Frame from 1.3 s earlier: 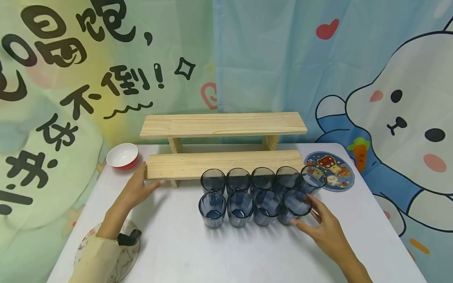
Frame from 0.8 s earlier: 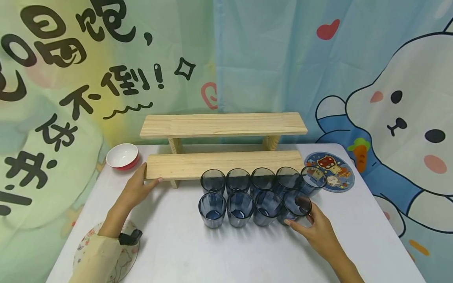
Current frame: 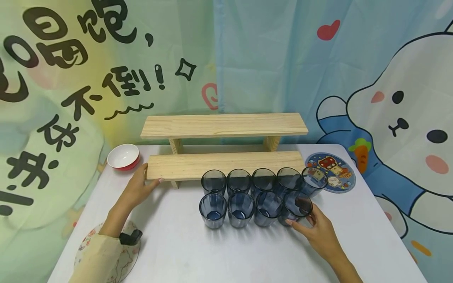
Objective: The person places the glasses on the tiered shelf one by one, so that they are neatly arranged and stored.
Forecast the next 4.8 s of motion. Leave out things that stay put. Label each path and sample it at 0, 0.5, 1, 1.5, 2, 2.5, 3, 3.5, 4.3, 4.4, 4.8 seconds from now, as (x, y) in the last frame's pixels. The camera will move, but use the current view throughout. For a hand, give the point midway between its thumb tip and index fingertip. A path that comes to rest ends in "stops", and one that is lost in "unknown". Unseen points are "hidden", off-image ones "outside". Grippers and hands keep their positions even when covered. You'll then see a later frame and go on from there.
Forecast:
blue translucent glass: (296, 208) (307, 200) (317, 159) (312, 123) (303, 108) (299, 105) stops
right hand: (296, 207) (307, 200) (318, 163) (312, 127) (304, 110) (299, 106) (302, 108) (323, 131) (291, 206) (287, 208) (274, 208)

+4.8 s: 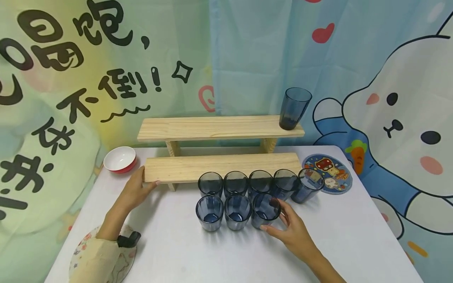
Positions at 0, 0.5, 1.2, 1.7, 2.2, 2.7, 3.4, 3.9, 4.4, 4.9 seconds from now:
blue translucent glass: (265, 211) (265, 211) (266, 212) (279, 203) (283, 154) (270, 113) (263, 109) stops
right hand: (271, 209) (268, 209) (269, 209) (280, 201) (284, 154) (273, 114) (266, 106) (264, 106) (266, 107) (275, 116)

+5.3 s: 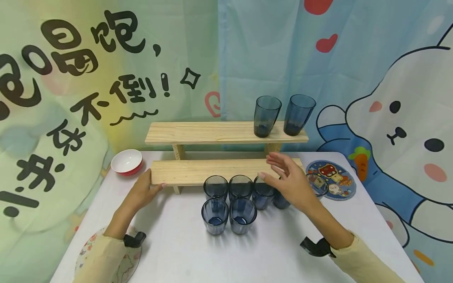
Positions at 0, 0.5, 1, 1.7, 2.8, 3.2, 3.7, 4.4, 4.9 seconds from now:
blue translucent glass: (243, 216) (243, 216) (243, 216) (243, 216) (244, 214) (245, 211) (249, 188) (243, 134) (235, 121)
right hand: (269, 162) (260, 208) (249, 215) (246, 215) (247, 213) (248, 212) (253, 190) (246, 137) (238, 123)

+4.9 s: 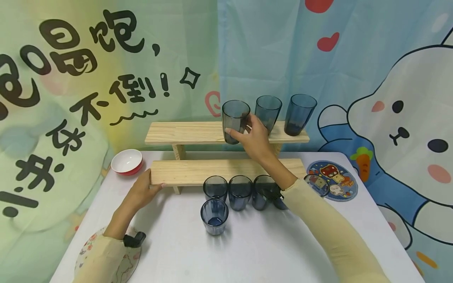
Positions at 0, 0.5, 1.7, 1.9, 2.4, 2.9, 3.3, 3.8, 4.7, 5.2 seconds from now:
right hand: (238, 123) (235, 117) (245, 127) (252, 136) (239, 198) (227, 215) (223, 215) (221, 216) stops

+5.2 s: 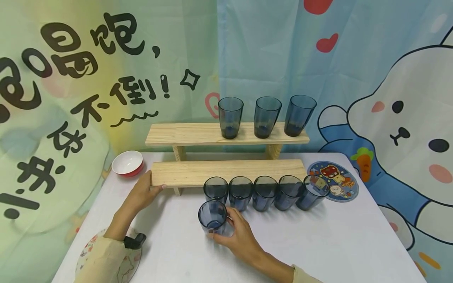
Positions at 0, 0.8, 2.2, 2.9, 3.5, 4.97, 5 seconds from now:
blue translucent glass: (213, 218) (196, 174) (194, 116) stops
right hand: (219, 218) (206, 176) (202, 112) (204, 112) (205, 120) (321, 169) (322, 171)

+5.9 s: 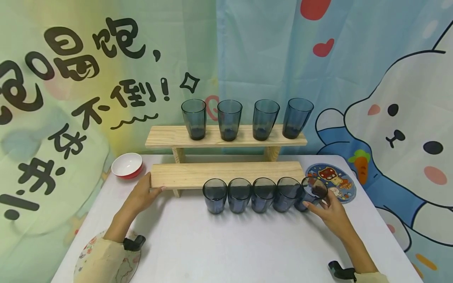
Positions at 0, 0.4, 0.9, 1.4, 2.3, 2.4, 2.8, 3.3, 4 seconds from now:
blue translucent glass: (311, 193) (311, 193) (314, 192) (327, 175) (278, 156) (268, 155) (225, 145) (181, 130) (158, 122)
right hand: (313, 191) (313, 192) (317, 191) (330, 175) (279, 158) (270, 156) (230, 146) (189, 132) (169, 120)

